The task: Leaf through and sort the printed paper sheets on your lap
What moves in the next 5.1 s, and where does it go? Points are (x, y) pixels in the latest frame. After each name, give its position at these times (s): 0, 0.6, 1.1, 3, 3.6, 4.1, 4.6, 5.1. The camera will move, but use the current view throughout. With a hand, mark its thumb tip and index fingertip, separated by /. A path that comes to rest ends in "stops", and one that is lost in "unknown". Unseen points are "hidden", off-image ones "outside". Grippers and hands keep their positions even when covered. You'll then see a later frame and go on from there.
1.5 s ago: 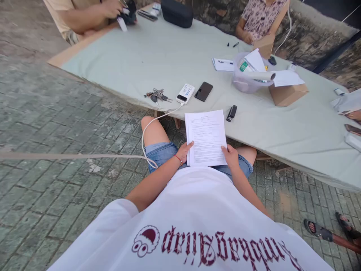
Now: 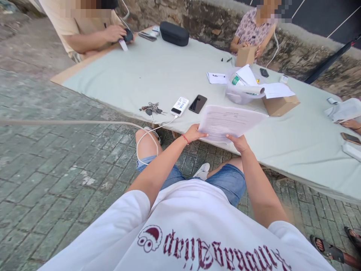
stack of printed white paper sheets: (227, 125) (211, 149) (213, 154) (229, 154) (227, 157) (222, 157) (217, 161) (231, 127)
left hand: (210, 136)/(209, 130) (204, 153)/(204, 153) (201, 152)/(205, 158) (214, 155)/(212, 161) (213, 156)/(211, 163) (208, 157)/(206, 163) (202, 162)/(202, 165) (203, 139)/(204, 139)
right hand: (226, 135)/(230, 124) (226, 151)/(222, 152) unknown

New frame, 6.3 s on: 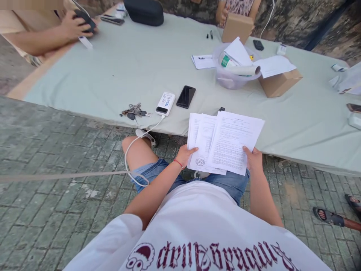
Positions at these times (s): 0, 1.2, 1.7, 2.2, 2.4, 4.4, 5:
stack of printed white paper sheets: (225, 143) (213, 147) (208, 144) (210, 147) (216, 134) (216, 148) (237, 120)
left hand: (200, 148)/(198, 145) (195, 148)/(196, 147) (197, 151)/(196, 147) (203, 153)/(202, 149) (204, 148)/(202, 141) (202, 145)/(208, 147) (218, 121)/(219, 115)

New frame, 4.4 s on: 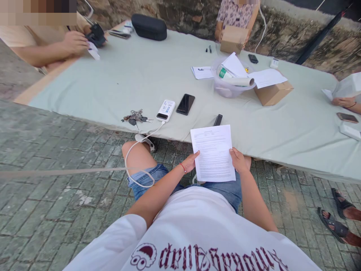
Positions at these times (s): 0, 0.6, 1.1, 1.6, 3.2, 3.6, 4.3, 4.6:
stack of printed white paper sheets: (214, 154) (233, 127) (230, 128) (218, 151) (221, 154) (221, 157) (221, 159) (213, 159)
left hand: (200, 151)/(206, 152) (216, 127)/(216, 122) (213, 134)/(213, 132) (204, 144)/(209, 148) (209, 154)/(208, 157) (209, 155)/(208, 159) (209, 155)/(208, 159) (201, 158)/(200, 162)
right hand: (230, 150)/(227, 152) (237, 134)/(241, 124) (236, 136)/(236, 131) (233, 148)/(231, 151) (252, 144)/(249, 146) (218, 110)/(221, 105) (214, 114)/(214, 114) (232, 108)/(227, 111)

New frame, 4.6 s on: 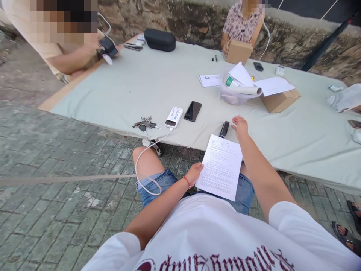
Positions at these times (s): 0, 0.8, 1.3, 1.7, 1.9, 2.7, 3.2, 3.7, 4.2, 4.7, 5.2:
stack of printed white paper sheets: (220, 166) (206, 166) (210, 167) (210, 165) (210, 165) (222, 156) (208, 163) (209, 164) (217, 160) (214, 161) (204, 162)
left hand: (208, 165)/(207, 169) (193, 171)/(192, 167) (192, 170)/(194, 168) (192, 168)/(196, 168) (192, 168)/(196, 167) (190, 166)/(196, 165) (190, 166)/(195, 165) (195, 172)/(195, 168) (190, 166)/(195, 165) (192, 167)/(194, 166) (195, 171)/(195, 167)
right hand: (239, 116)/(234, 118) (219, 165)/(219, 161) (225, 173)/(224, 169) (227, 170)/(226, 165) (229, 169)/(228, 164) (245, 164)/(246, 160) (225, 165)/(226, 164) (226, 167)/(227, 166) (239, 164)/(239, 162) (238, 161)/(237, 162) (221, 163)/(224, 161)

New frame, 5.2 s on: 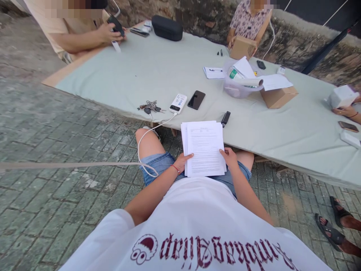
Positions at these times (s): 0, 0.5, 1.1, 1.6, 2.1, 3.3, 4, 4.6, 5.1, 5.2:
stack of printed white paper sheets: (204, 148) (205, 142) (232, 119) (231, 119) (236, 119) (213, 149) stops
left hand: (195, 155)/(195, 152) (200, 156)/(198, 150) (216, 123)/(214, 112) (217, 125)/(216, 116) (216, 123)/(213, 125) (205, 147)/(208, 150) (206, 147)/(207, 148) (205, 146)/(206, 148) stops
right hand: (220, 150)/(222, 148) (214, 151)/(213, 146) (237, 130)/(239, 120) (234, 129)/(236, 118) (232, 126)/(233, 118) (229, 145)/(225, 147) (233, 145)/(231, 147) (230, 138)/(229, 135) (228, 137)/(227, 133) (228, 136)/(226, 133)

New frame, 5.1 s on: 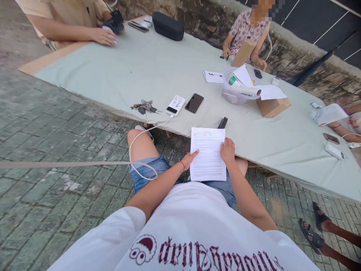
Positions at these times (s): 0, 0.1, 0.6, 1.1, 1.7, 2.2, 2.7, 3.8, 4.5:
stack of printed white paper sheets: (208, 154) (208, 154) (210, 154) (208, 157) (236, 129) (221, 141) (212, 157) (216, 160) (221, 158)
left hand: (200, 150)/(201, 151) (200, 149)/(201, 151) (202, 150)/(203, 153) (203, 151)/(202, 152) (223, 132)/(221, 128) (215, 140)/(214, 138) (208, 155)/(207, 154) (204, 144)/(204, 147) (211, 141)/(210, 143)
right hand: (224, 143)/(223, 139) (224, 143)/(223, 139) (226, 148)/(224, 154) (221, 156)/(218, 156) (236, 134)/(238, 125) (236, 143)/(232, 142) (226, 157)/(224, 158) (230, 157)/(228, 159) (234, 157)/(232, 157)

